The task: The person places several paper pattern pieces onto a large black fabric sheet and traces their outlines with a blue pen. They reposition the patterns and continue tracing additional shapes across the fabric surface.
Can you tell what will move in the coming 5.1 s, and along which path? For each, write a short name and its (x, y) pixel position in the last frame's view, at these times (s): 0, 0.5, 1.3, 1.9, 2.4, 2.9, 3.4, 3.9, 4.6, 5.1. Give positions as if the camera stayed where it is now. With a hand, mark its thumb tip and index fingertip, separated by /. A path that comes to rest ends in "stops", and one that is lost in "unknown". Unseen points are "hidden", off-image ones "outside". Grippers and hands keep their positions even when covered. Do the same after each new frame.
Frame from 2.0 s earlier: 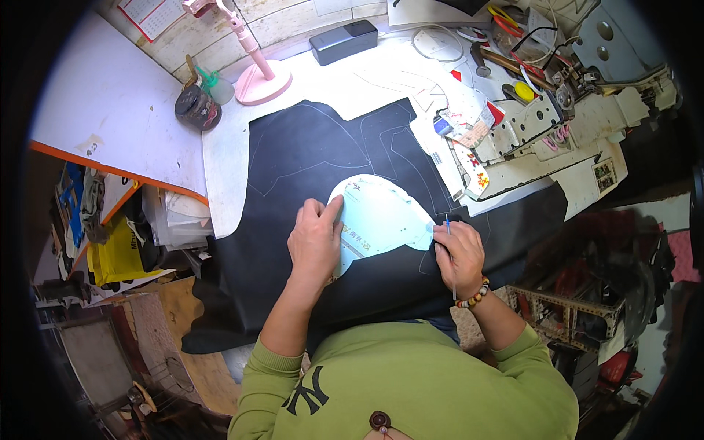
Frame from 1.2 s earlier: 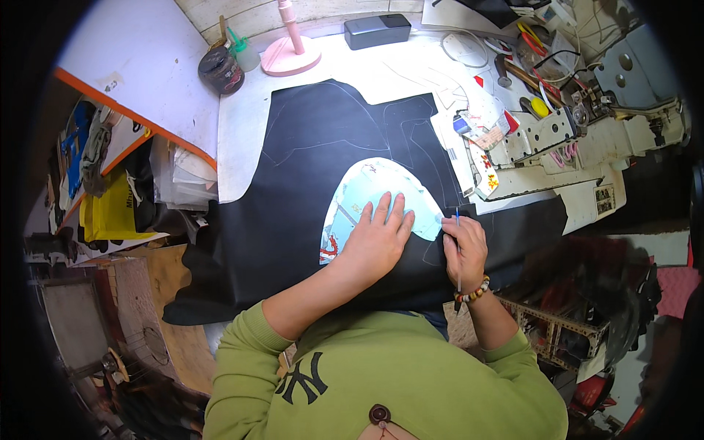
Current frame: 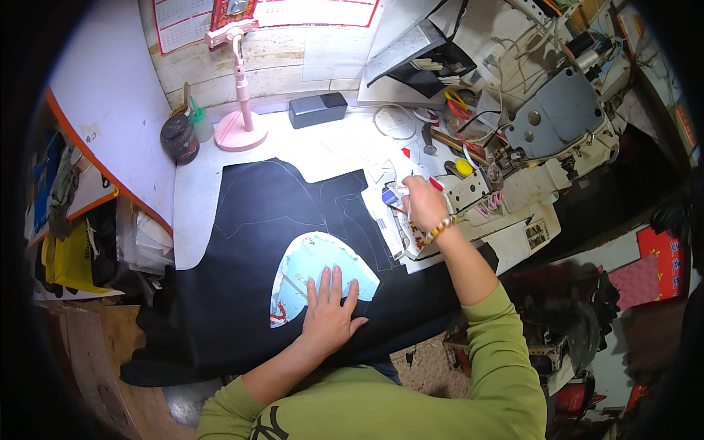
large white paper pattern with red printed back: (405, 167) (405, 167) (401, 167) (399, 161) (400, 125) (423, 108) (367, 146) (351, 178) stops
small red triangular paper pattern: (437, 184) hidden hidden hidden (426, 163) (418, 151) (350, 184) (360, 166) stops
right hand: (404, 198)/(405, 185) (407, 184)/(418, 171) (413, 180)/(428, 167) (417, 165)/(423, 157) (421, 125)/(425, 124) (439, 111)/(441, 114) (382, 146)/(380, 147) (383, 154)/(387, 155) (343, 164)/(347, 156) (383, 158)/(380, 157)

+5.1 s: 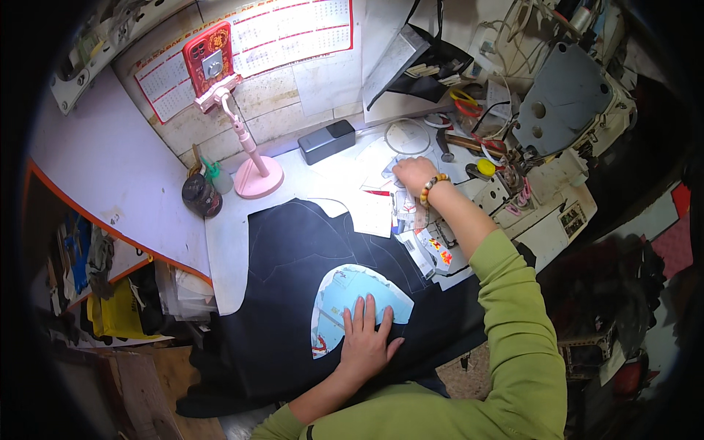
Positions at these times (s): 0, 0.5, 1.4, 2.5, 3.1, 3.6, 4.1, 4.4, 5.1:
thin blue-tipped pen: hidden (426, 195) (439, 269) (450, 273) (432, 278) (442, 273) (444, 266) stops
narrow white paper pattern strip: (416, 253) (416, 253) (417, 252) (419, 239) (398, 239) (405, 231) stops
left hand: (400, 340)/(389, 310) (400, 341)/(389, 309) (398, 270)/(401, 244) (350, 279)/(336, 255) (347, 295)/(329, 278) (347, 294)/(330, 278) (348, 294)/(333, 275) (347, 293)/(331, 272) (344, 290)/(329, 270)
right hand: (403, 175)/(400, 175) (425, 191)/(420, 184) (428, 269)/(431, 252) (448, 266)/(443, 255) (426, 262)/(424, 254) (427, 258)/(431, 248) stops

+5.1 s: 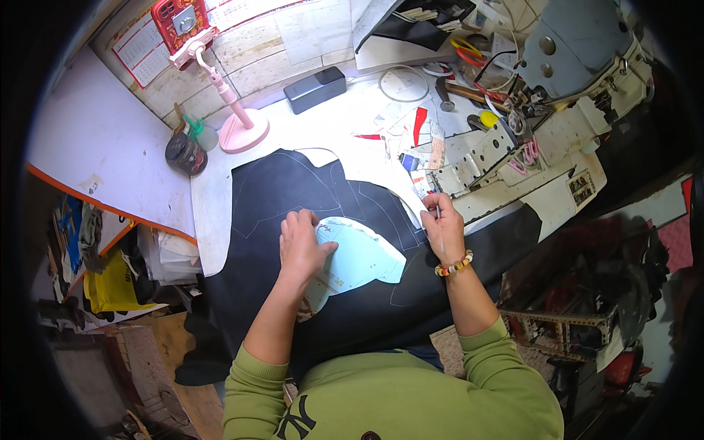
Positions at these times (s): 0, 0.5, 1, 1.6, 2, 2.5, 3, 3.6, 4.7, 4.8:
light blue curved paper pattern: (352, 255) (291, 194) (319, 147) (314, 137) (311, 144) (269, 189) (263, 194) stops
thin blue-tipped pen: (441, 223) (441, 229) (438, 236) (386, 198) (383, 190) (419, 176) (414, 212) (407, 221) (416, 247) (415, 248)
large white paper pattern with red printed back: (361, 154) (361, 154) (361, 154) (361, 155) (364, 158) (353, 144) (340, 244) (332, 258) (365, 271) (362, 264)
narrow white paper pattern strip: (397, 183) (396, 183) (386, 201) (365, 228) (365, 228) (365, 228) (365, 228) (367, 184) (405, 193) (405, 193)
left hand: (332, 247)/(315, 225) (253, 182)/(252, 171) (348, 218)/(331, 182) (340, 171)/(336, 145) (339, 173)/(342, 154) (248, 213)/(251, 201) (330, 270)/(325, 226) (330, 285)/(311, 253) (341, 266)/(343, 263) (341, 264)/(342, 261)
right hand: (422, 211)/(425, 203) (421, 213)/(426, 204) (416, 220)/(417, 212) (378, 184)/(376, 179) (374, 179)/(376, 178) (410, 149)/(406, 143) (386, 201)/(385, 184) (400, 199)/(391, 193) (399, 267)/(394, 242) (397, 255)/(391, 233)

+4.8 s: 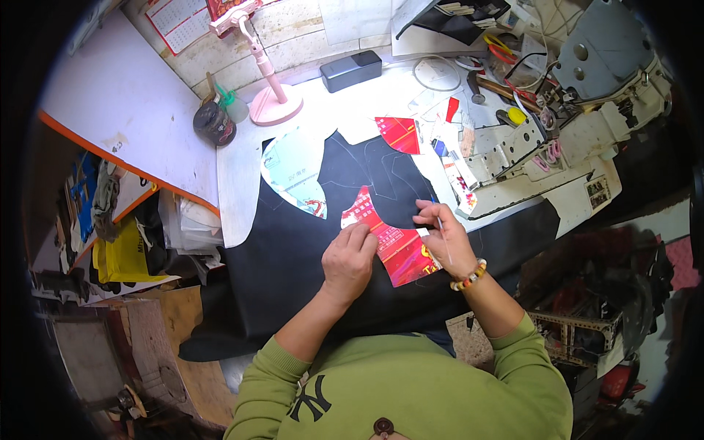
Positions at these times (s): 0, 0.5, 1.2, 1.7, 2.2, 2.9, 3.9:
thin blue-tipped pen: (442, 231) (425, 215) (432, 249) (458, 240) (462, 259) (463, 264) (457, 226)
large white paper pattern with red printed back: (392, 242) (393, 243) (378, 227) (382, 225) (394, 236) (378, 246) (301, 172)
left hand: (369, 242)/(371, 238) (363, 228)/(369, 218) (374, 233)/(369, 227) (382, 267)/(384, 264) (395, 284)/(410, 272) (341, 264)/(345, 251) (262, 173)/(245, 166)
right hand: (423, 237)/(420, 214) (414, 224)/(404, 206) (410, 253)/(410, 233) (437, 225)/(433, 209) (441, 251)/(443, 233) (438, 262)/(446, 244) (433, 218)/(436, 204)

